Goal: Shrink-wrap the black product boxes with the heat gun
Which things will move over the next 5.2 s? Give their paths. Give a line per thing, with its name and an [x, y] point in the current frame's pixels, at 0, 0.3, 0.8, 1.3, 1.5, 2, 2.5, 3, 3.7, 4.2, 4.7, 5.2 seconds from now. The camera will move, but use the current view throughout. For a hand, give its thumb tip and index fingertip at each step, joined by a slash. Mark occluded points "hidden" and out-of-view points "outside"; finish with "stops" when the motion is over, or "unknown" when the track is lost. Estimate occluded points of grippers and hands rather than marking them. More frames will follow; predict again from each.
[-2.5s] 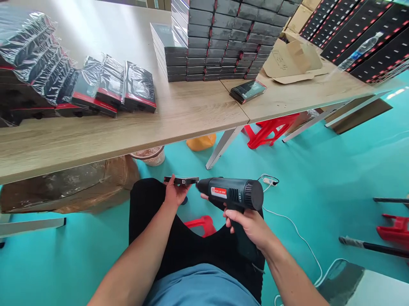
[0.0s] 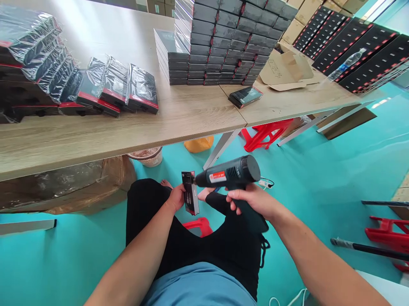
black heat gun: [229, 175] [237, 204] [248, 192] [246, 188] [242, 189] [242, 184] [242, 179] [226, 175] [222, 180] [223, 203] [230, 191] [225, 189]
black product box in film: [190, 193] [182, 189] [188, 191] [190, 193] [190, 194] [190, 193] [190, 194] [189, 195] [187, 189] [186, 185] [181, 184] [179, 183]
left hand: [187, 189]/[185, 186] [178, 175]/[187, 177] [184, 179]/[197, 179] [187, 179]/[201, 184] [187, 180]/[200, 186] [187, 180]/[197, 187] [188, 180]/[199, 186] [187, 181]/[195, 185] unknown
right hand: [227, 196]/[227, 199] [235, 227]/[232, 226] [248, 203]/[242, 202] [245, 198]/[240, 197] [241, 202]/[235, 202] [239, 199]/[234, 198] [240, 191]/[234, 191] [223, 198]/[223, 203] [221, 204]/[221, 208] [229, 221]/[228, 221] [222, 210]/[219, 211] [221, 206]/[219, 208]

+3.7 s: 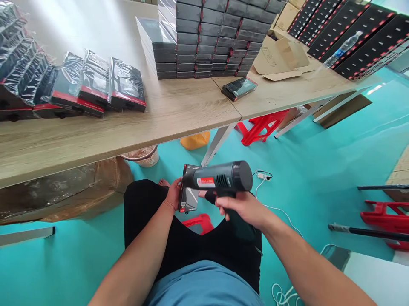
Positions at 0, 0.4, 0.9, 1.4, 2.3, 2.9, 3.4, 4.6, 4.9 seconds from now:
black heat gun: [219, 178] [221, 202] [227, 189] [223, 187] [240, 195] [242, 199] [244, 185] [237, 186] [234, 189]
black product box in film: [185, 188] [184, 185] [178, 184] [176, 183] [180, 184] [182, 184] [189, 192] [191, 184] [189, 183]
right hand: [218, 203]/[219, 207] [228, 219]/[227, 219] [220, 208]/[217, 210] [219, 205]/[217, 207] [241, 214]/[235, 212] [239, 219]/[235, 219] [247, 201]/[240, 200] [233, 203]/[229, 203] [229, 207]/[225, 208]

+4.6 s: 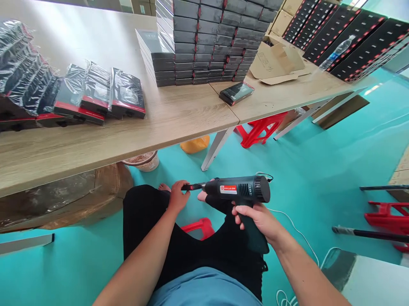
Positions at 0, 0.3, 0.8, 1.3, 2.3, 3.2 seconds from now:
black heat gun: [236, 189] [233, 191] [248, 189] [228, 196] [241, 190] [230, 193]
left hand: [189, 193]/[188, 185] [189, 192]/[189, 183] [188, 191]/[189, 182] [185, 190]/[189, 182] [186, 190]/[189, 182] [182, 188]/[186, 184]
right hand: [233, 206]/[229, 206] [229, 210]/[225, 212] [250, 203]/[244, 202] [231, 211]/[227, 212] [234, 206]/[230, 206] [233, 216]/[229, 215]

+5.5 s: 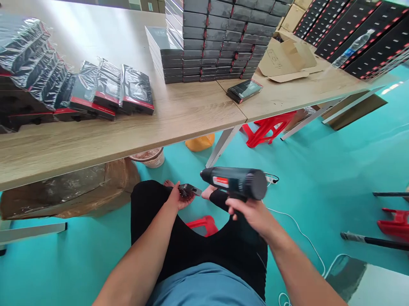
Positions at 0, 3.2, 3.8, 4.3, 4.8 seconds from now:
black heat gun: [233, 181] hidden hidden [246, 194] [254, 191]
black product box in film: hidden [156, 18] [158, 27] stops
black product box in film: [137, 88] [137, 88] [161, 106] [193, 188] [208, 190]

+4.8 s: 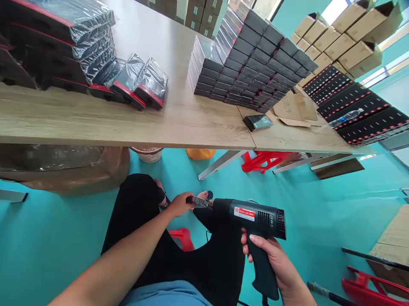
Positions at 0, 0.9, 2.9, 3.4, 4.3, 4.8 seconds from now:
black heat gun: [249, 217] [242, 215] [221, 232] [220, 194] [228, 221] [238, 211]
black product box in film: [199, 202] [196, 204] hidden hidden [182, 196] [185, 205]
right hand: [250, 235]/[243, 231] [240, 230]/[237, 229] [222, 253]/[216, 249] [215, 209]/[214, 212] [228, 239]/[221, 235] [237, 224]/[230, 221]

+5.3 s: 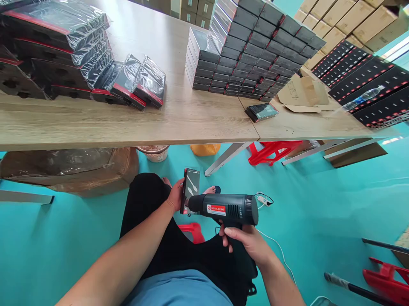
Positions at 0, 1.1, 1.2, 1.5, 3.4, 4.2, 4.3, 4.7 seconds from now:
black heat gun: [224, 207] [251, 201] [250, 200] [234, 196] [226, 210] [227, 205] [228, 198] [238, 200]
black product box in film: [190, 189] [194, 196] [194, 196] [193, 200] [181, 185] [183, 185] [178, 183] [183, 184]
left hand: [187, 178]/[196, 183] [191, 181]/[202, 188] [192, 181]/[202, 188] [194, 184]/[201, 190] [177, 176]/[184, 178] [176, 176]/[182, 179] stops
right hand: [225, 224]/[221, 221] [250, 213]/[243, 210] [249, 213]/[242, 210] [233, 212]/[227, 209] [225, 231]/[221, 234] [223, 220]/[219, 219] [224, 216]/[221, 218] [233, 216]/[228, 213]

